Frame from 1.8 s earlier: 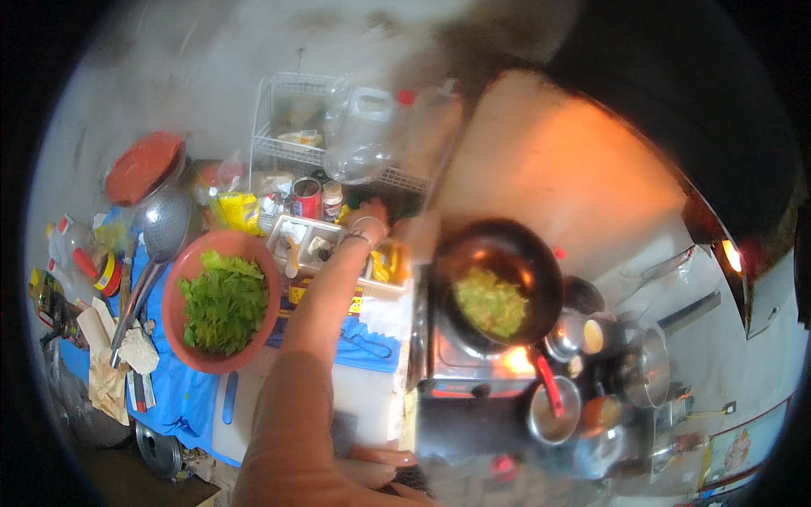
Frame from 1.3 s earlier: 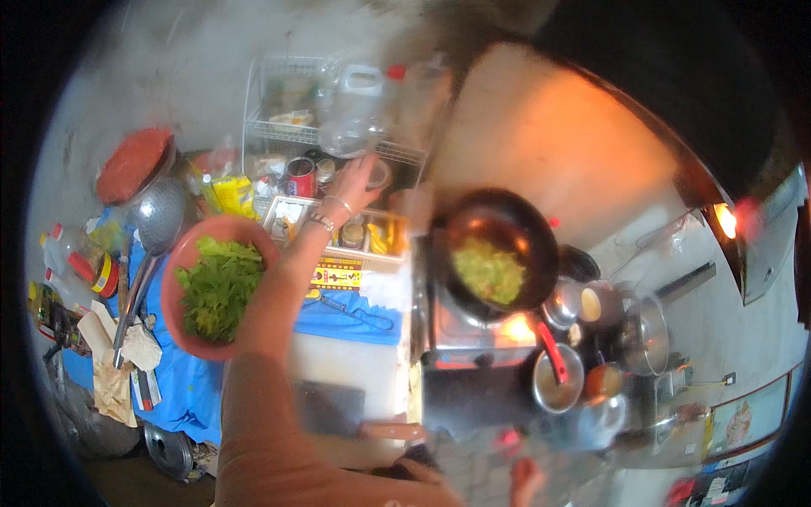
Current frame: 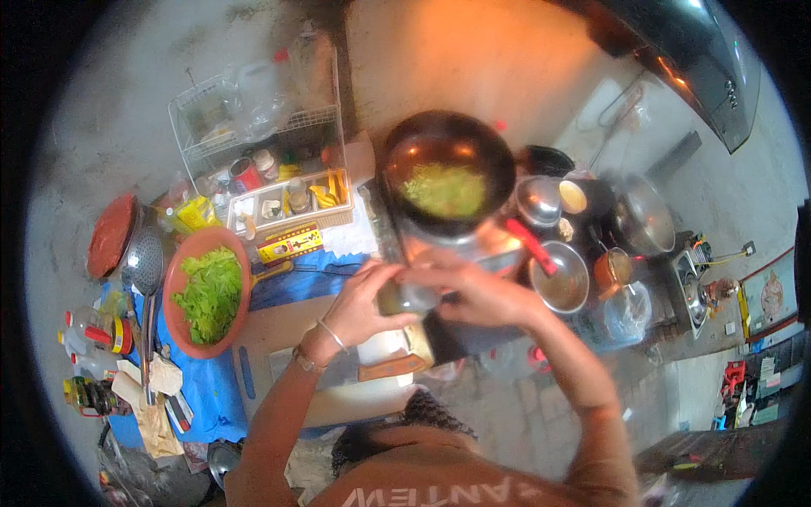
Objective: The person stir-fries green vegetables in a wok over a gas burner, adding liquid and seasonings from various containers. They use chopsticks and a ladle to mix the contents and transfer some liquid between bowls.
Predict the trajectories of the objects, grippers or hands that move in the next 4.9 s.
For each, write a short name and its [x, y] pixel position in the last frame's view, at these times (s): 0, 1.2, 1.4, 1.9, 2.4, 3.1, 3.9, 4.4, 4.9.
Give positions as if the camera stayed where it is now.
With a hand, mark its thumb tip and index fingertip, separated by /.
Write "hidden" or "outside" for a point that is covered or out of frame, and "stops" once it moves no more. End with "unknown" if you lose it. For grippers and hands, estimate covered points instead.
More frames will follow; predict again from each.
small glass spice jar: [403, 298] [446, 159] [448, 155] [448, 155] [446, 158] [447, 158] [393, 165] [372, 178] [373, 182]
left hand: [409, 318]/[400, 272] [429, 183]/[433, 147] [428, 177]/[436, 140] [424, 175]/[435, 142] [423, 177]/[436, 144] [423, 177]/[434, 144] [395, 183]/[375, 157] [382, 194]/[358, 169] [387, 199]/[360, 174]
right hand: [436, 318]/[406, 271] [449, 186]/[458, 168] [447, 184]/[455, 171] [441, 185]/[452, 170] [441, 185]/[452, 171] [443, 182]/[453, 169] [450, 173]/[457, 146] [458, 172]/[450, 154] [453, 173]/[444, 155]

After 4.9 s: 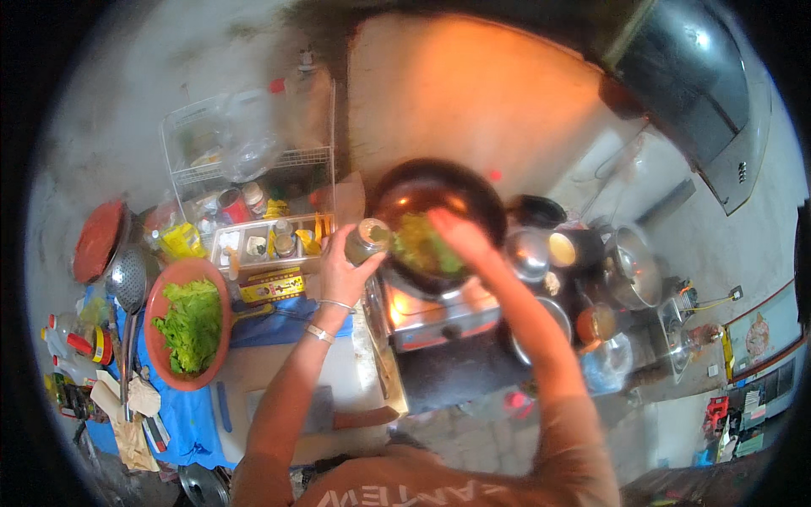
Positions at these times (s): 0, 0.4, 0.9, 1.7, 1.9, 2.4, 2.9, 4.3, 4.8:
small glass spice jar: [366, 241] [376, 234] [414, 220] [428, 219] [424, 218] [426, 219] [420, 218] [399, 236] [430, 234]
left hand: [378, 256]/[354, 227] [386, 250]/[364, 222] [417, 236]/[408, 203] [421, 235]/[428, 205] [419, 234]/[424, 205] [422, 236]/[427, 206] [420, 235]/[419, 203] [416, 248]/[392, 225] [444, 240]/[431, 224]
right hand: [449, 228]/[441, 209] [455, 225]/[445, 209] [455, 235]/[464, 212] [439, 239]/[448, 224] [437, 237]/[445, 222] [443, 238]/[454, 223] [440, 238]/[450, 222] [470, 227]/[476, 201] [458, 226]/[445, 203]

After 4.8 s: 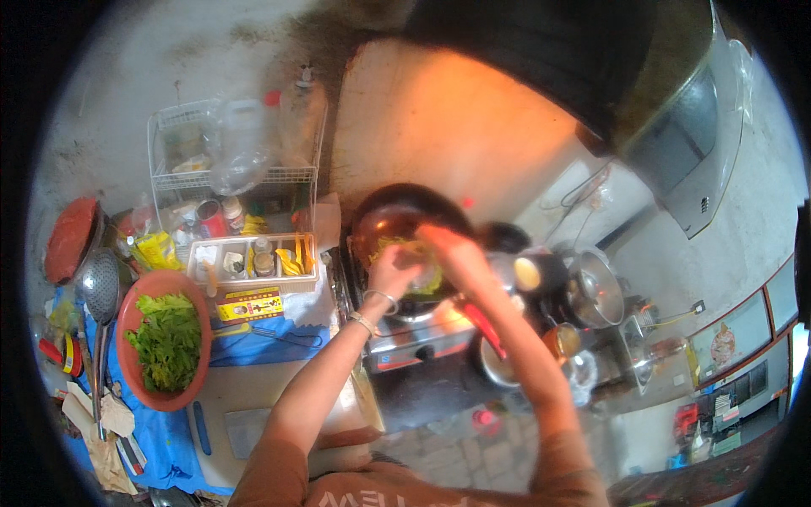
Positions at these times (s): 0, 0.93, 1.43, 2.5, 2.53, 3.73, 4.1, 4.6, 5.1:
small glass spice jar: [408, 260] [399, 275] [377, 286] hidden hidden hidden hidden hidden hidden
round spice jar lid: [431, 251] [408, 274] [376, 286] hidden hidden hidden hidden hidden hidden
left hand: [421, 266]/[409, 249] [405, 298]/[402, 271] [377, 301]/[363, 260] [281, 205]/[266, 182] [284, 206]/[270, 184] [289, 227]/[275, 209] [296, 226]/[277, 209] [296, 222]/[288, 211] [199, 259]/[191, 265]
right hand: [438, 253]/[427, 231] [426, 293]/[404, 269] [383, 274]/[400, 279] [361, 336]/[346, 274] [363, 334]/[349, 276] [421, 326]/[378, 334] [476, 415]/[472, 414] [511, 452]/[513, 447] [454, 446]/[459, 445]

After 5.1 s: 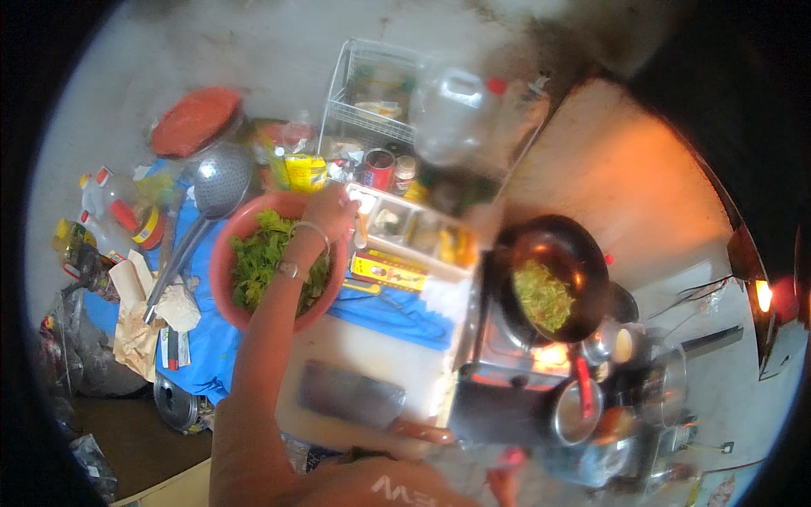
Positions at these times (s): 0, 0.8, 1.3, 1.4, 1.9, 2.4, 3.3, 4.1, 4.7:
small orange seasoning spoon: [361, 227] [356, 212] [348, 210] [349, 213] [480, 233] [537, 256] [361, 213] stops
yellow seasoning box: [388, 271] [388, 271] [388, 271] [388, 271] [388, 271] [388, 271] [388, 271] [450, 331] [531, 407]
left hand: [360, 204]/[346, 205] [355, 215]/[348, 227] [342, 215]/[340, 228] [341, 216]/[340, 231] [457, 240]/[455, 251] [520, 266]/[510, 265] [367, 211]/[344, 211] [391, 319]/[396, 309] [494, 384]/[495, 378]
right hand: [486, 472]/[490, 473] [473, 472]/[476, 472] [478, 462]/[482, 462] [476, 461]/[479, 462] [468, 456]/[470, 456] [464, 467]/[466, 467] [485, 407]/[483, 406] [471, 342]/[467, 330] [509, 401]/[510, 381]

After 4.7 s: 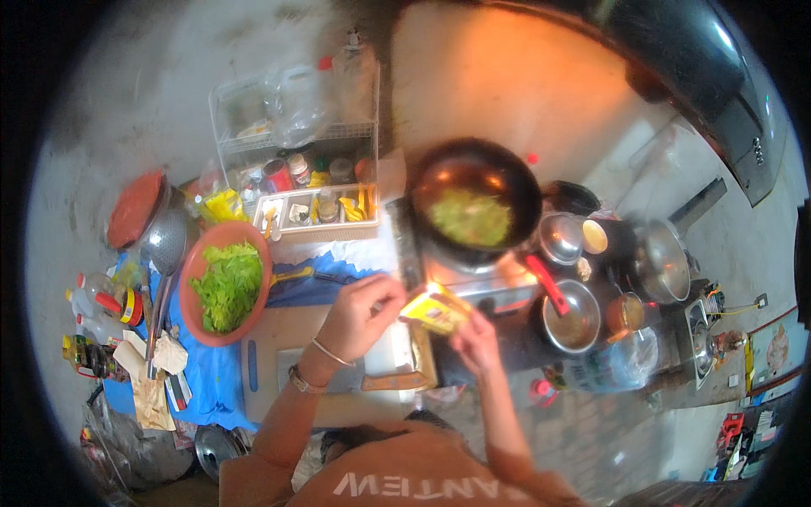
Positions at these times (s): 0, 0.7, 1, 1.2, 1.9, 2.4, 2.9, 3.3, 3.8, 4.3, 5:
yellow seasoning box: [437, 309] [470, 295] [527, 246] [543, 239] [529, 201] [519, 215] [536, 225] [511, 250] [347, 228] [332, 236] [332, 234]
left hand: [400, 302]/[401, 297] [417, 242]/[424, 246] [387, 224]/[397, 224] [381, 237]/[392, 239] [364, 257]/[371, 258] [359, 261]/[366, 261] [369, 268]/[376, 269] [437, 278]/[438, 271] [346, 248]/[337, 239] [327, 247]/[328, 237] [296, 257]/[295, 251]
right hand: [459, 323]/[455, 304] [501, 317]/[489, 310] [556, 282]/[546, 280] [562, 274]/[552, 267] [563, 228]/[561, 226] [543, 234]/[546, 232] [564, 257]/[561, 256] [507, 280]/[497, 268] [422, 304]/[410, 303] [449, 351]/[441, 353] [616, 358]/[635, 351]

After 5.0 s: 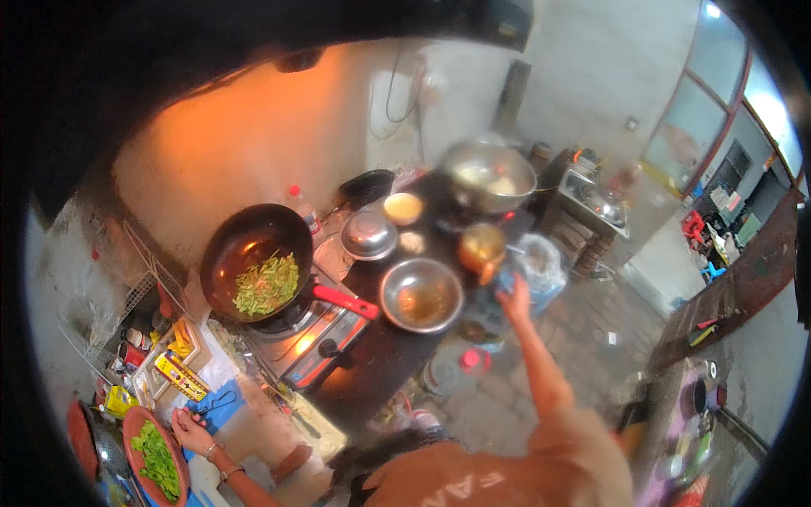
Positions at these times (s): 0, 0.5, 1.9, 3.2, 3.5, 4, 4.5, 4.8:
pair of wooden chopsticks: hidden [497, 261] [279, 253] [252, 264] [240, 277] [279, 282] [272, 270] [275, 275]
left hand: [178, 411]/[176, 406] [289, 375]/[292, 373] [362, 306]/[369, 312] [369, 295]/[375, 302] stops
right hand: [501, 293]/[515, 272] [504, 240]/[502, 242] [289, 224]/[291, 227] [258, 258]/[253, 253] [248, 267]/[245, 264] [279, 266]/[279, 268] [282, 239]/[281, 244] [281, 249]/[281, 254]

